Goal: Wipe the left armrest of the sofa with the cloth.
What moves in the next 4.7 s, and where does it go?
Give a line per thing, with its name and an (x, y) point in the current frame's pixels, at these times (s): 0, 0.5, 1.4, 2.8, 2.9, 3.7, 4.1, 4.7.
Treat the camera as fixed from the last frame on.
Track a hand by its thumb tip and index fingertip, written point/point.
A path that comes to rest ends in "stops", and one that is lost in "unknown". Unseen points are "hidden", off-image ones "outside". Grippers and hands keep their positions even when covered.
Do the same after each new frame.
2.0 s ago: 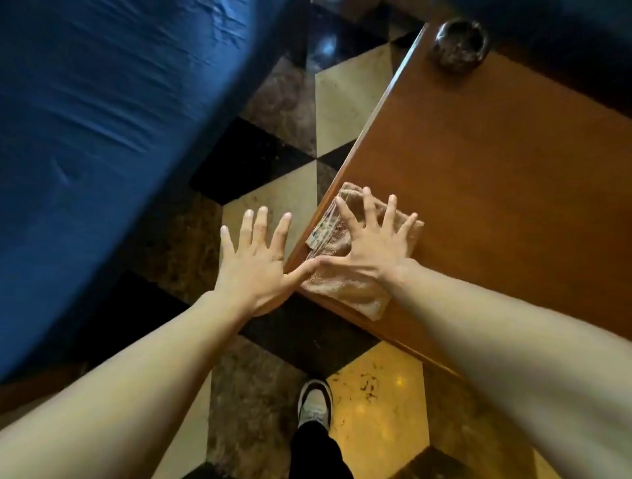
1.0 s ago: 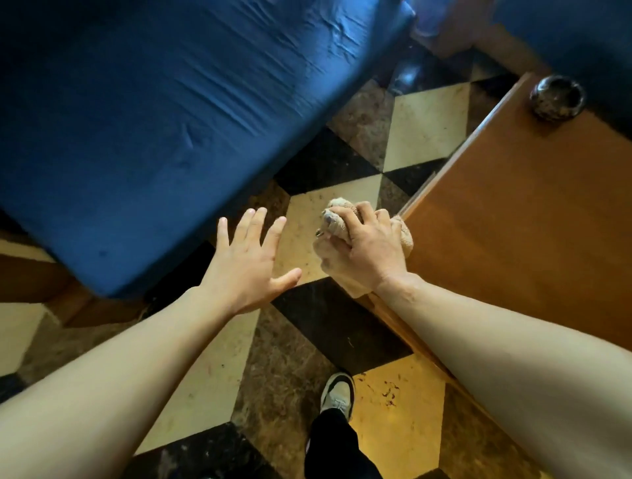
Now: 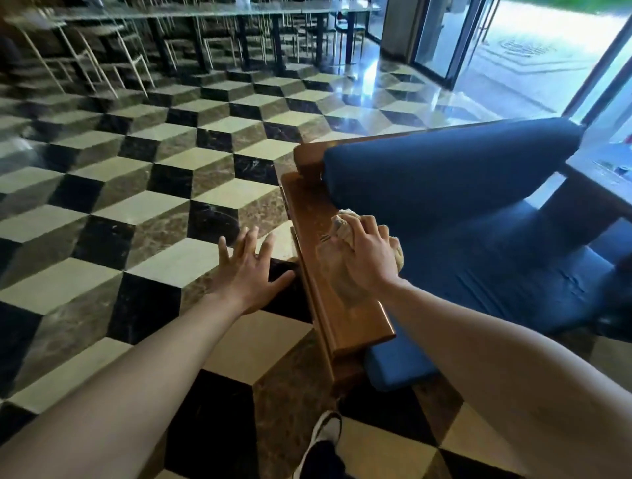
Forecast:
beige cleaning cloth: (354, 253) (331, 192) (311, 189) (326, 222) (327, 220) (316, 216) (308, 224) (342, 223)
left hand: (292, 268)/(269, 231) (292, 190)/(279, 165) (314, 166)/(325, 160) (321, 166)/(323, 164) (317, 172)/(318, 172) (312, 179)/(312, 176) stops
right hand: (343, 239)/(341, 220) (327, 179)/(328, 176) (306, 180)/(326, 183) (319, 208)/(339, 212) (327, 205)/(343, 211) (302, 206)/(322, 207) (292, 218)/(309, 213) (345, 212)/(345, 217)

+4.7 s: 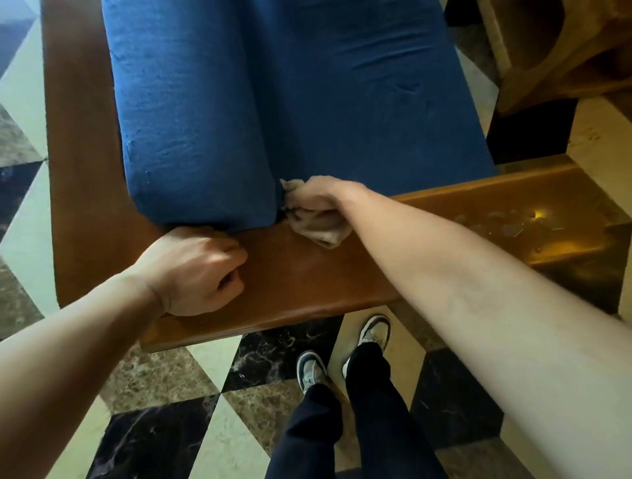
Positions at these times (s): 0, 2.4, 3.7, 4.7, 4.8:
beige cleaning cloth: (316, 215) (377, 215) (473, 198) (508, 186) (517, 195)
right hand: (287, 204)/(296, 207) (355, 203)/(365, 195) (443, 192)/(451, 192) (485, 161)/(492, 181) (486, 188)/(489, 181)

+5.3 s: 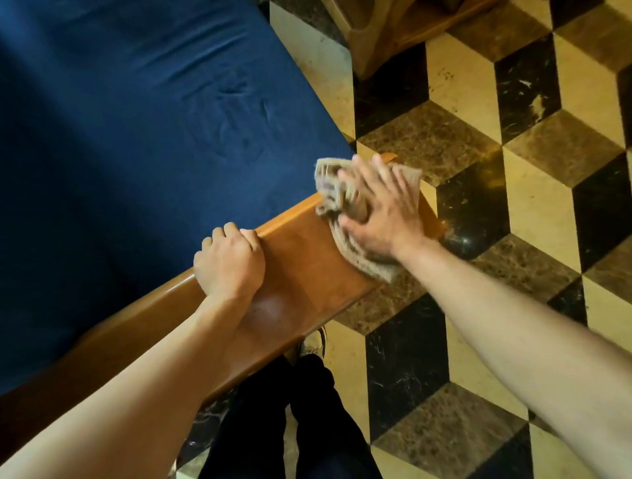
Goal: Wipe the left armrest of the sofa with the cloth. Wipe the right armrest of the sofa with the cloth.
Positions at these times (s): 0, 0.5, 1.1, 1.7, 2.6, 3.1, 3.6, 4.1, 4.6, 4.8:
beige cleaning cloth: (365, 212) (397, 219) (412, 209) (357, 323) outside outside outside outside outside outside
left hand: (241, 231)/(237, 241) (280, 211)/(283, 207) (293, 213)/(298, 204) (325, 212)/(315, 207) outside outside outside outside outside outside
right hand: (339, 214)/(347, 174) (378, 219)/(416, 202) (416, 192)/(435, 199) (364, 306)/(385, 298) outside outside outside outside outside outside

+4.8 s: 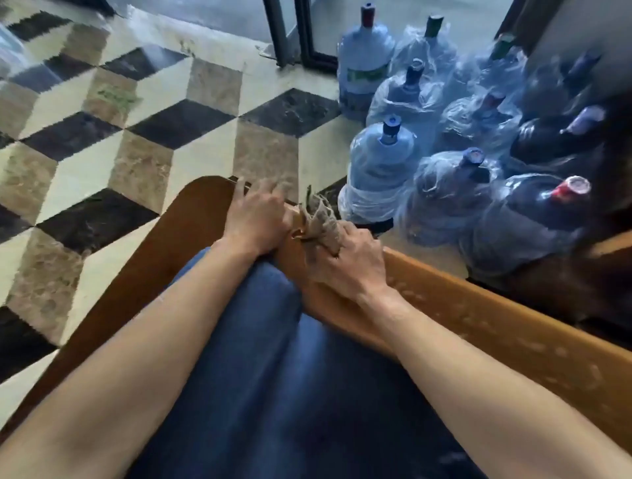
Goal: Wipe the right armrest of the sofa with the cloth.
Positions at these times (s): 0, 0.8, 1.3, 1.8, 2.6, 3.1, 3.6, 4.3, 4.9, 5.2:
beige cleaning cloth: (321, 229) (326, 254) (355, 236) (331, 277) (379, 251) (358, 332) (408, 258) (402, 345) (472, 273) (429, 316)
left hand: (285, 214)/(280, 200) (288, 210)/(297, 211) (286, 211)/(296, 211) (286, 211)/(291, 213) (288, 216)/(290, 216) (287, 218)/(292, 220) (288, 219)/(291, 222) (287, 219)/(287, 213) (418, 304)/(392, 258) (405, 325)/(390, 260)
right hand: (312, 245)/(324, 227) (303, 285)/(307, 246) (339, 223)/(360, 224) (318, 315)/(306, 277) (357, 228)/(385, 238) (363, 366)/(336, 350) (393, 257)/(406, 245) (430, 358)/(395, 331) (456, 284)/(473, 279) (410, 363)/(430, 320)

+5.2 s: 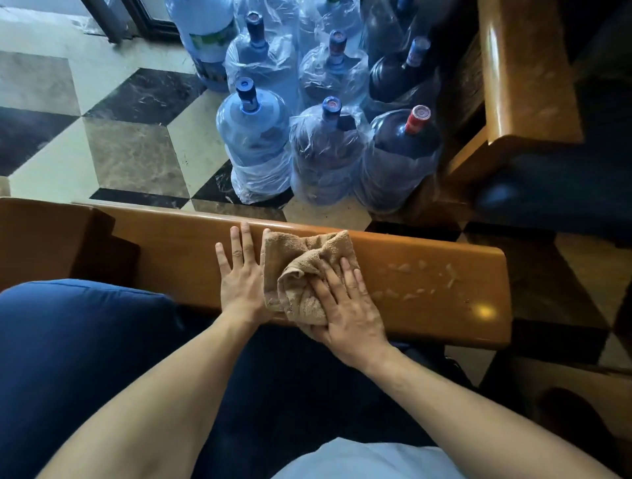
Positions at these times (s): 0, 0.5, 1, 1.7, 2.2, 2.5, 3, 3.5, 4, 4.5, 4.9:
beige cleaning cloth: (308, 274) (324, 225) (361, 292) (369, 229) (394, 273) (410, 233) (456, 252) (462, 258) (463, 325) (517, 280) outside
left hand: (290, 290)/(261, 232) (295, 256)/(277, 231) (335, 242)/(334, 230) (331, 238)/(330, 238) (332, 235)/(329, 237) (332, 234)/(330, 235) (333, 235)/(328, 236) (335, 237)/(331, 233) (442, 302)/(423, 289) (495, 272)/(464, 260) (545, 181)/(510, 181)
right hand: (301, 323)/(312, 276) (311, 224)/(337, 207) (333, 328)/(362, 285) (361, 230)/(378, 223) (395, 306)/(415, 264) (400, 222)/(417, 229) (446, 269)/(459, 249) (460, 284)/(478, 249) (485, 360)/(466, 326) (551, 285)/(533, 261) outside

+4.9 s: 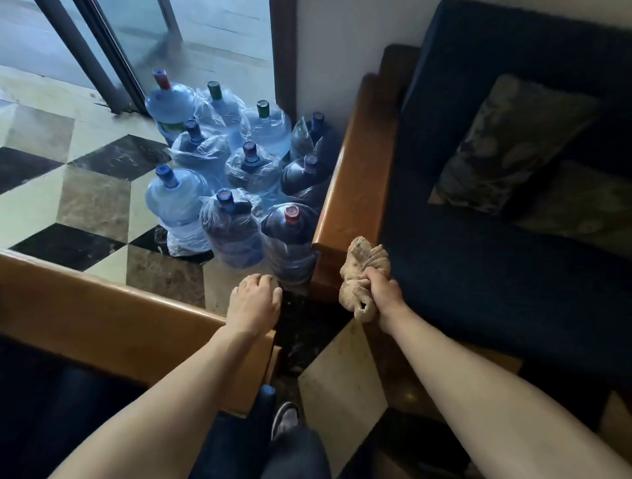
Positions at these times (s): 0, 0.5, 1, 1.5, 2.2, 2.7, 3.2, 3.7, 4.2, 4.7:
beige cleaning cloth: (362, 277) (383, 200) (403, 141) (381, 122) (376, 128) (383, 135) (384, 150) (343, 144) (378, 156) (382, 171)
left hand: (276, 288)/(269, 282) (293, 197)/(288, 201) (332, 136)/(329, 138) (353, 128)/(358, 125) (341, 137)/(350, 134) (327, 150)/(334, 151) (318, 151)/(326, 150) (327, 167)/(329, 174) (334, 168)/(341, 182) (327, 196)/(333, 201)
right hand: (363, 274)/(361, 275) (384, 190)/(372, 197) (401, 133)/(395, 136) (371, 115)/(390, 107) (365, 123)/(377, 116) (373, 128)/(393, 128) (381, 149)/(388, 150) (337, 159)/(338, 148) (356, 160)/(369, 159) (373, 180)/(389, 174)

